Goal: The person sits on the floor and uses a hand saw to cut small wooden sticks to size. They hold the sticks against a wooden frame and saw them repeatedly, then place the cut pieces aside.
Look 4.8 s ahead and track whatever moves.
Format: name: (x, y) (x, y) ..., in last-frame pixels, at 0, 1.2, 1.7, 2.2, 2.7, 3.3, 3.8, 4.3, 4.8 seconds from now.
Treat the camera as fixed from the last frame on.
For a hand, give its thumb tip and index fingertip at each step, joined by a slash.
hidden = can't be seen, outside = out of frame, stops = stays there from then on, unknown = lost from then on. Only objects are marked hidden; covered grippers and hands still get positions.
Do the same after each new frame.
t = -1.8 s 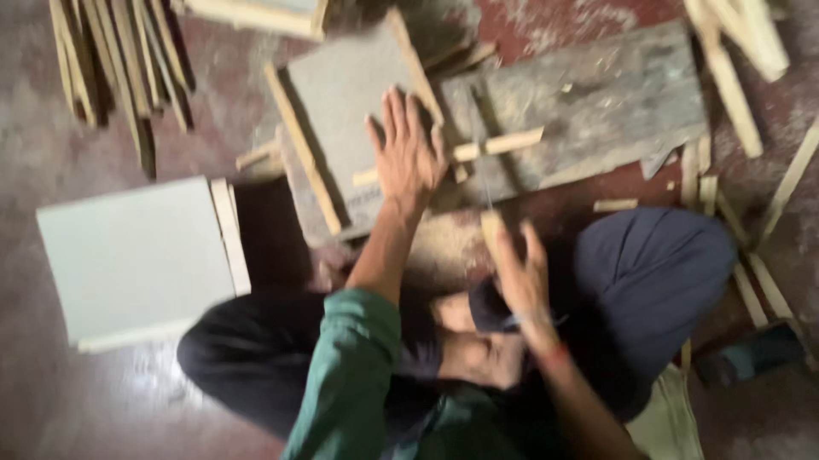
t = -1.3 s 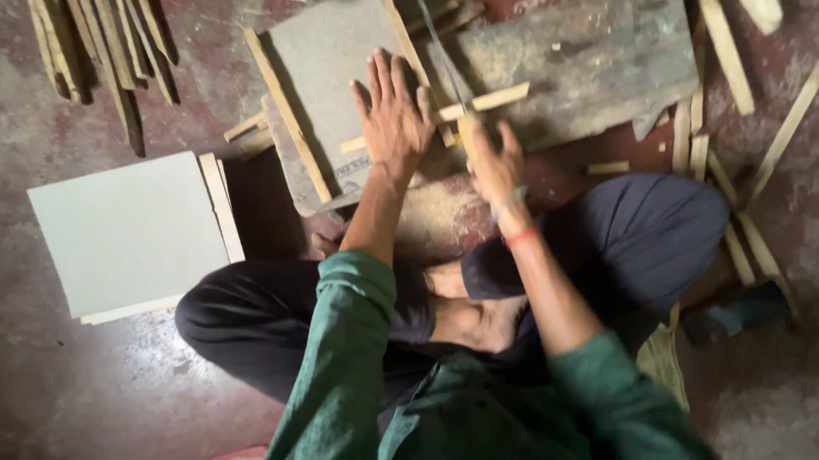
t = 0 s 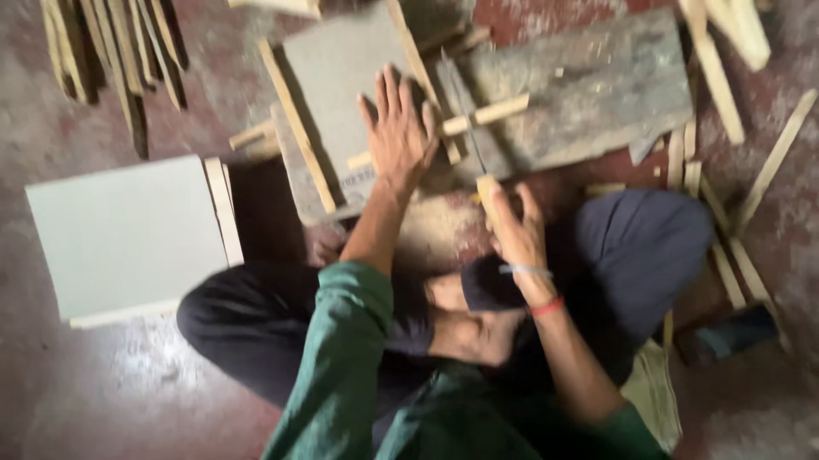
hand saw with wooden handle: (482, 172) (485, 175) (482, 167) (473, 140) (471, 138) (471, 154) (467, 132) (476, 192) (467, 144)
short wooden stick: (444, 128) (440, 142) (438, 134) (440, 136) (442, 145) (441, 147) (440, 138) (435, 150) (434, 131)
left hand: (427, 106)/(405, 79) (437, 154)/(437, 134) (429, 146)/(422, 132) (433, 147)/(426, 133) (436, 152)/(429, 134) (440, 157)/(429, 139) (433, 161)/(425, 137) (426, 161)/(418, 127) (428, 157)/(420, 132)
right hand: (495, 184)/(501, 185) (499, 193)/(503, 208) (494, 186)/(496, 200) (486, 167)/(501, 162) (484, 154)/(495, 160) (479, 169)/(499, 166) (481, 170)/(493, 163) (484, 188)/(503, 178) (478, 160)/(494, 152)

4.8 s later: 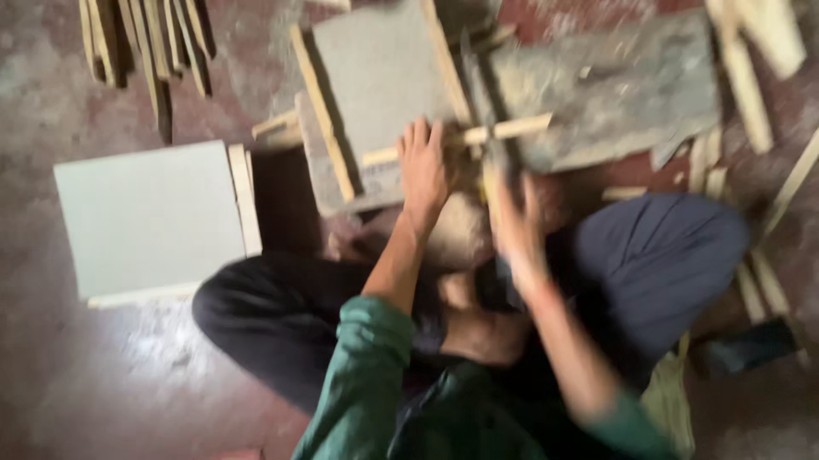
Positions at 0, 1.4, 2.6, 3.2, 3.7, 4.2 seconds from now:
hand saw with wooden handle: (491, 153) (487, 147) (494, 164) (501, 217) (494, 176) (499, 184)
short wooden stick: (461, 138) (463, 156) (463, 150) (464, 167) (460, 160) (468, 155)
left hand: (452, 164)/(446, 139) (461, 172)/(451, 149) (447, 169)/(442, 133) (450, 172)/(447, 136) (455, 174)/(449, 151) (462, 170)/(461, 148)
right hand: (502, 169)/(518, 162) (501, 179)/(520, 172) (499, 172)/(519, 163) (513, 203)/(515, 199) stops

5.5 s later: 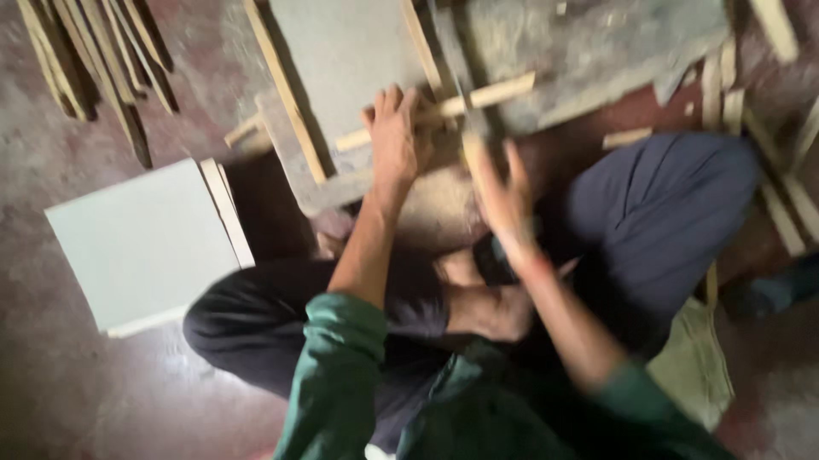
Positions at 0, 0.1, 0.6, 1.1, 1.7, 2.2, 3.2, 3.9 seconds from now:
hand saw with wooden handle: (468, 125) (485, 186) (475, 122) (493, 193) (482, 180) (466, 156) (474, 132) (479, 123)
short wooden stick: (438, 111) (441, 135) (443, 113) (443, 132) (427, 128) (427, 107) (436, 139) (441, 127)
left hand: (434, 138)/(427, 111) (432, 146)/(426, 110) (430, 147)/(424, 108) (428, 139)/(423, 98) (430, 144)/(411, 104) (421, 132)/(420, 102) (431, 144)/(425, 106) (429, 142)/(428, 115)
right hand: (481, 165)/(497, 154) (485, 169)/(503, 155) (491, 169)/(519, 150) (500, 180)/(517, 153) (484, 181)/(505, 159) (488, 201)/(501, 202) (483, 165)/(506, 148) (488, 160)/(512, 144)

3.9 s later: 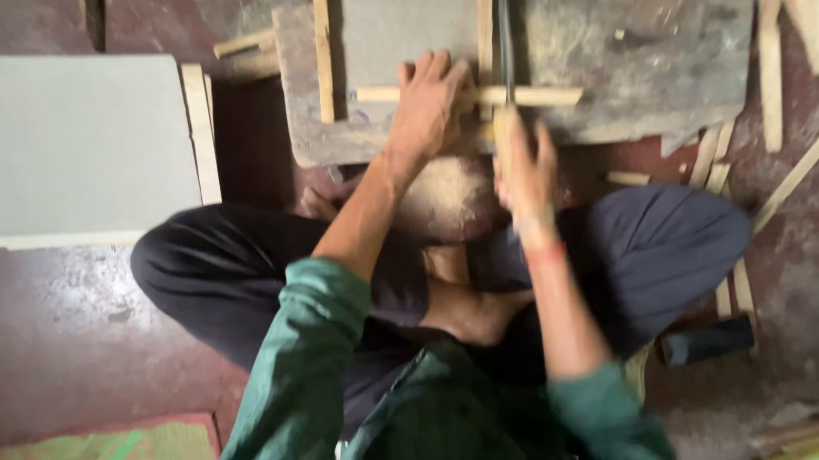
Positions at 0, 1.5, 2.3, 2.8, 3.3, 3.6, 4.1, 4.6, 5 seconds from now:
hand saw with wooden handle: (509, 102) (506, 167) (524, 165) (520, 128) (528, 92) (514, 113) (522, 90) (518, 79) (518, 157)
short wooden stick: (471, 95) (472, 89) (493, 94) (489, 70) (496, 82) (492, 81) (494, 83) (484, 79) (492, 89)
left hand: (452, 107)/(463, 77) (466, 95)/(456, 66) (474, 101)/(465, 87) (476, 81)/(462, 70) (477, 97)/(468, 80) (477, 103)/(463, 79) (469, 109)/(459, 76) (468, 103)/(453, 77) (476, 86)/(463, 65)
right hand: (513, 143)/(530, 134) (505, 201)/(503, 205) (533, 191)/(532, 190) (533, 156)/(539, 150) (537, 133)/(551, 128) (525, 124)/(540, 121) (528, 144)/(558, 121) (523, 145)/(533, 135) (526, 168)/(537, 158)

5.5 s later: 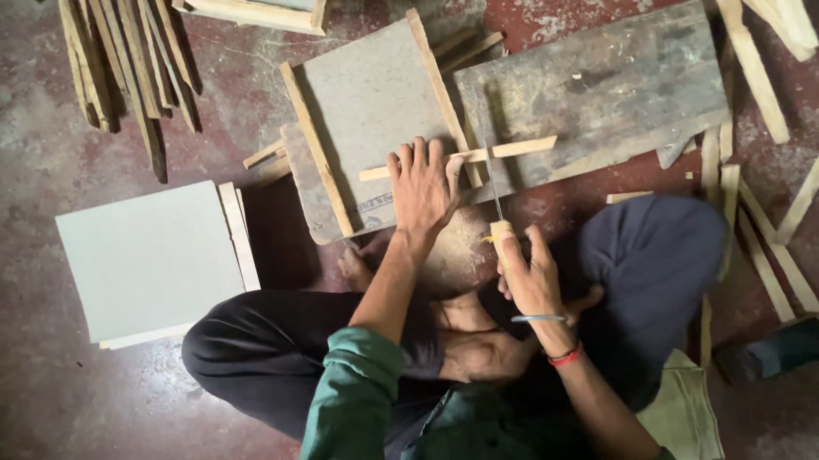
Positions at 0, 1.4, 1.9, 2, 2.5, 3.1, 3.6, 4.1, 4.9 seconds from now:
hand saw with wooden handle: (498, 211) (485, 168) (483, 196) (475, 151) (481, 158) (479, 153) (488, 161) (531, 165) (544, 134)
short wooden stick: (459, 157) (458, 160) (455, 159) (455, 159) (456, 149) (457, 153) (462, 157) (420, 176) (407, 216)
left hand: (458, 158)/(437, 153) (450, 146)/(435, 140) (444, 149)/(430, 149) (445, 156)/(432, 157) (446, 150)/(431, 140) (449, 166)/(432, 156) (455, 165)/(438, 154) (453, 172)/(433, 167) (442, 209)/(420, 200)
right hand: (505, 239)/(509, 238) (485, 202)/(494, 189) (486, 202)/(493, 191) (482, 184)/(500, 172) (482, 168)/(501, 150) (485, 205)/(494, 190) (490, 209)/(509, 195) (536, 186)/(537, 193) (469, 220)/(465, 187)

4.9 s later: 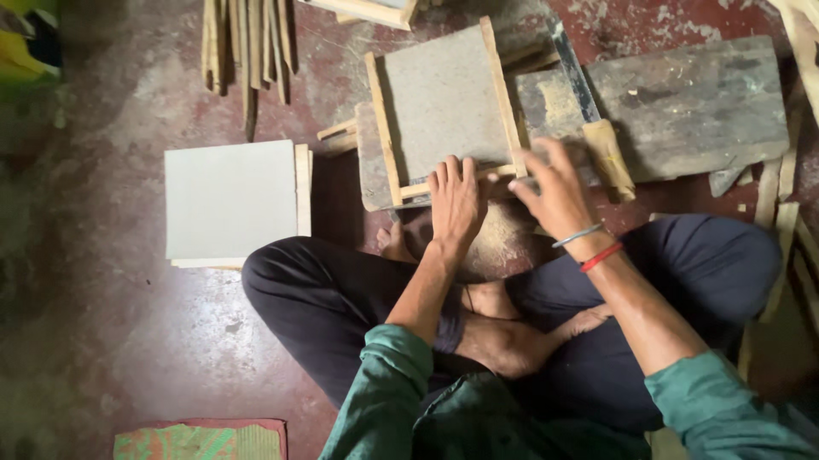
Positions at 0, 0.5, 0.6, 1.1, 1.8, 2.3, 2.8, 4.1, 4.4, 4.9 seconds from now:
short wooden stick: (458, 180) (464, 182) (463, 183) (462, 185) (464, 192) (412, 197) (363, 142) (372, 150) (365, 147) (365, 148)
grey board with wooden frame: (445, 111) (451, 112) (447, 111) (447, 113) (446, 120) (455, 141) (434, 105) (453, 136) (445, 133) (446, 144)
long wooden stick: (338, 129) (338, 129) (338, 129) (338, 129) (338, 129) (338, 129) (338, 129) (435, 99) (462, 22) (508, 95)
left hand: (491, 177)/(473, 168) (414, 209)/(403, 189) (413, 205)/(405, 191) (411, 204)/(406, 197) (400, 212)/(406, 203) (400, 175)/(397, 164) (437, 178)/(458, 160) (418, 208)/(423, 196) (417, 204)/(421, 192) (398, 211)/(405, 201)
right hand: (514, 187)/(516, 154) (512, 179)/(509, 165) (511, 178)/(509, 165) (511, 177)/(509, 167) (509, 189)/(508, 173) (471, 260)/(462, 238) (519, 101)/(521, 84) (536, 66)/(533, 64) (571, 2)/outside (584, 130)/(574, 131)

